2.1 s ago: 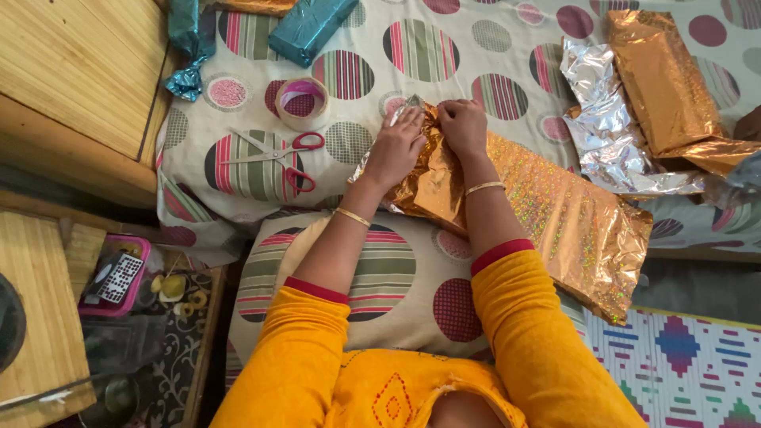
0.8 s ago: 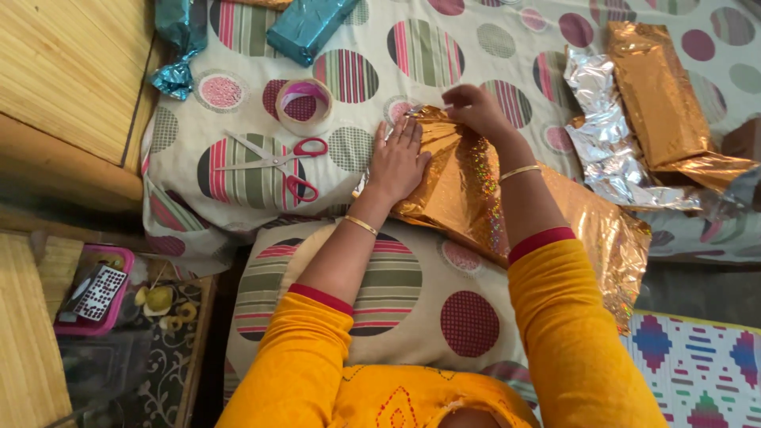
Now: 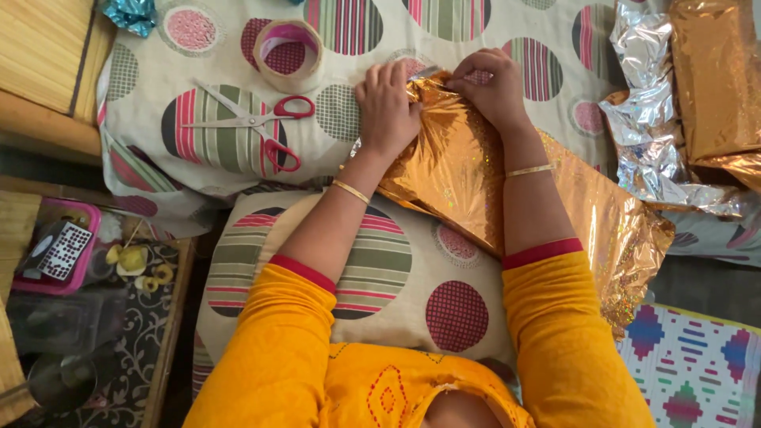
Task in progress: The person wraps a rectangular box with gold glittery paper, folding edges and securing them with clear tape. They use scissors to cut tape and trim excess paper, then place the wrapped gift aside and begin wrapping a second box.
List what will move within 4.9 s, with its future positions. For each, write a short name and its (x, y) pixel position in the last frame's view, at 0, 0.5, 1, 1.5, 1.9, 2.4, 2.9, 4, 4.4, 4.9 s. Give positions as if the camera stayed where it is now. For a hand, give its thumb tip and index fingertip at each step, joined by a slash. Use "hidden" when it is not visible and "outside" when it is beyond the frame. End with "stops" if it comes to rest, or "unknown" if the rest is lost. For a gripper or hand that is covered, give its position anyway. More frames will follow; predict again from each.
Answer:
left hand: (421, 105)/(402, 61) (411, 102)/(406, 64) (425, 105)/(437, 94) (417, 105)/(426, 104) (395, 129)/(357, 148) (391, 176)/(394, 184) (403, 162)/(389, 157) (428, 151)/(409, 142) (413, 159)/(413, 140) (420, 142)/(412, 135)
right hand: (451, 87)/(459, 76) (451, 103)/(458, 83) (456, 103)/(455, 99) (448, 114)/(457, 106) (443, 116)/(449, 107) (434, 113)/(431, 103) (431, 112)/(415, 113) (415, 99)/(411, 99) (424, 102)/(415, 102) (427, 103)/(421, 90)

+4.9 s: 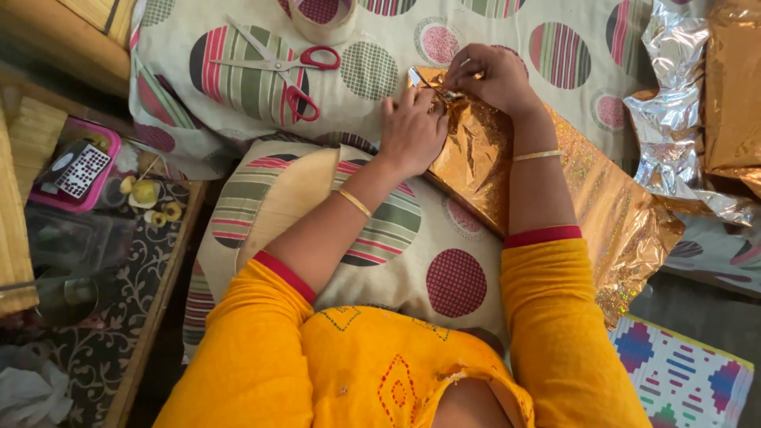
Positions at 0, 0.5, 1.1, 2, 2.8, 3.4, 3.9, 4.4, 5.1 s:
box wrapped in gold glitter paper: (524, 181) (534, 185) (535, 186) (540, 185) (547, 182) (546, 181) (549, 181) (544, 184) (543, 185)
left hand: (445, 124)/(436, 117) (443, 132)/(401, 103) (470, 129)/(451, 110) (469, 149)/(486, 114) (486, 159)/(492, 121) (501, 184)/(491, 132) (476, 230)/(491, 154) (474, 222)/(490, 153) (474, 219)/(486, 149)
right hand: (458, 85)/(454, 70) (462, 96)/(460, 72) (487, 95)/(487, 83) (518, 56)/(507, 64) (521, 96)/(527, 116) (513, 114)/(519, 120) (511, 117)/(523, 117) (535, 265)/(534, 204) (542, 266)/(546, 232)

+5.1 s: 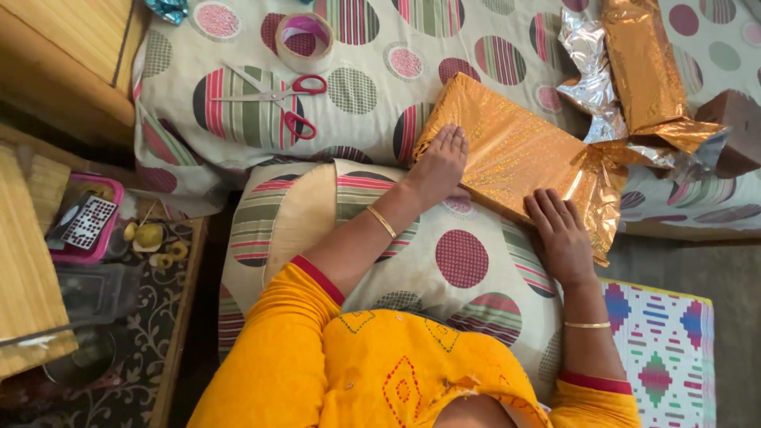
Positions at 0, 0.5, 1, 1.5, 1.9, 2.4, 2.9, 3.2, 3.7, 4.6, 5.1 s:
box wrapped in gold glitter paper: (517, 160) (450, 105) (455, 93) (456, 101) (460, 111) (463, 105) stops
roll of clear tape: (304, 42) (304, 42) (304, 42) outside (399, 33) (399, 25) (397, 29) (397, 24) (400, 27) (400, 36) (394, 43)
left hand: (464, 201)/(463, 137) (403, 150)/(391, 78) (414, 147)/(398, 86) (419, 150)/(400, 75) (419, 152)/(398, 73) (372, 17)/outside (377, 33)/(372, 29) (378, 59)/(365, 54) (369, 61)/(361, 33) (344, 52)/(334, 52) (335, 50)/(325, 48)
right hand: (531, 231)/(528, 197) (467, 180)/(453, 138) (351, 50)/(321, 14) (395, 23)/(395, 3) (418, 65)/(418, 47) (406, 58)/(417, 46) (406, 61)/(414, 45) (405, 59)/(415, 49) (409, 57)/(412, 55) (416, 61)/(415, 39) (421, 63)/(418, 51)

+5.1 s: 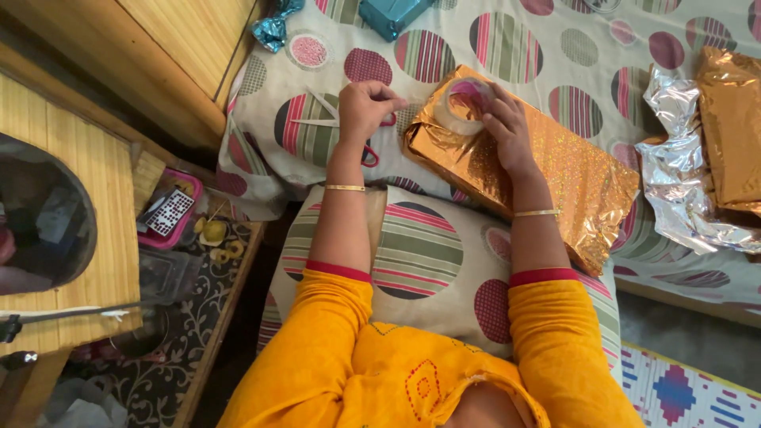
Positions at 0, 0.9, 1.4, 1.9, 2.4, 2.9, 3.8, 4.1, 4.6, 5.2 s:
red-handled scissors: (345, 125) (359, 145) (422, 215) (424, 167) (416, 149) (410, 147) (409, 153) (407, 147) (367, 152) (328, 76)
piece of clear tape: (411, 105) (426, 114) (416, 109) (414, 112) (410, 114) (408, 114) (402, 118) (398, 122) (377, 82) (374, 69)
left hand: (406, 101)/(396, 99) (416, 116)/(405, 97) (407, 109)/(404, 104) (406, 112)/(400, 114) (405, 114)/(399, 117) (403, 113)/(398, 119) (401, 116)/(396, 119) (393, 124)/(387, 122) (372, 80)/(368, 77) (373, 61)/(360, 71)
right hand: (486, 117)/(483, 105) (374, 168)/(373, 143) (420, 231)/(424, 215) (429, 175)/(409, 192) (416, 157)/(400, 170) (408, 154)/(394, 166) (400, 166)/(400, 178) (403, 160)/(404, 178) (368, 158)/(383, 151) (357, 99)/(343, 76)

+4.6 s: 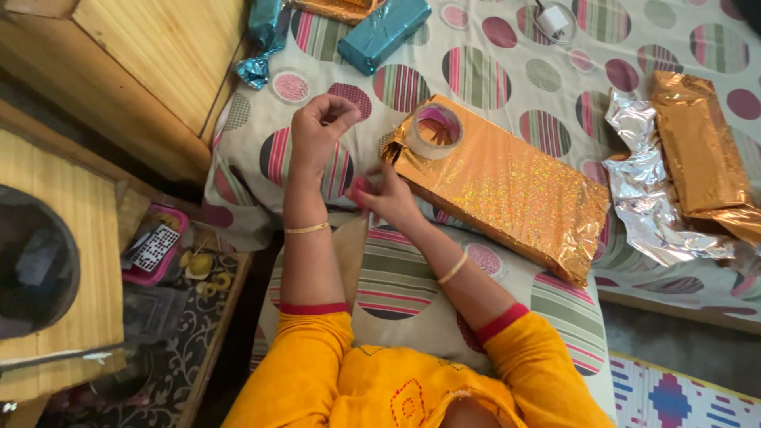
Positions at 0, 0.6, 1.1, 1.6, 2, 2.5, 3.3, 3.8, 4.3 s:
roll of clear tape: (434, 131) (434, 131) (434, 131) (434, 131) (426, 136) (451, 169) (403, 122) (323, 126) (324, 120)
red-handled scissors: (353, 181) (313, 112) (332, 115) stops
piece of clear tape: (360, 117) (355, 108) (393, 130) (526, 104) (483, 94) (493, 92) (475, 82) (473, 82) (483, 82)
left hand: (356, 115)/(351, 112) (354, 101)/(343, 111) (387, 130)/(383, 123) (371, 116)/(351, 113) (441, 168)/(418, 140) (450, 181)/(429, 179) (410, 148)/(396, 141) (376, 132)/(363, 107) (428, 141)/(433, 117)
right hand: (355, 186)/(369, 179) (342, 132)/(328, 111) (408, 122)/(400, 133) (526, 102)/(520, 107) (482, 105)/(486, 90) (470, 123)/(494, 88) (426, 135)/(478, 77) (428, 136)/(474, 76) (456, 110)/(480, 79)

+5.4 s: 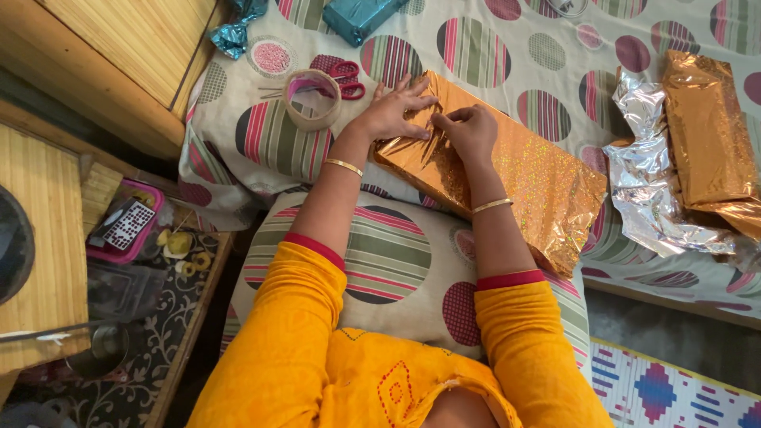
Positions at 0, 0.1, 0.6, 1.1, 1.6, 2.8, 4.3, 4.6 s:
left hand: (428, 141)/(437, 101) (428, 140)/(436, 100) (426, 143)/(435, 103) (427, 140)/(438, 99) (435, 147)/(431, 116) (438, 153)/(429, 124) (415, 131)/(384, 128) (388, 135)/(377, 130)
right hand: (434, 117)/(451, 120) (433, 118)/(452, 121) (431, 122)/(455, 134) (444, 128)/(467, 138) (438, 129)/(440, 118) (440, 157)/(439, 128) (426, 160)/(433, 146) (441, 194)/(407, 208)

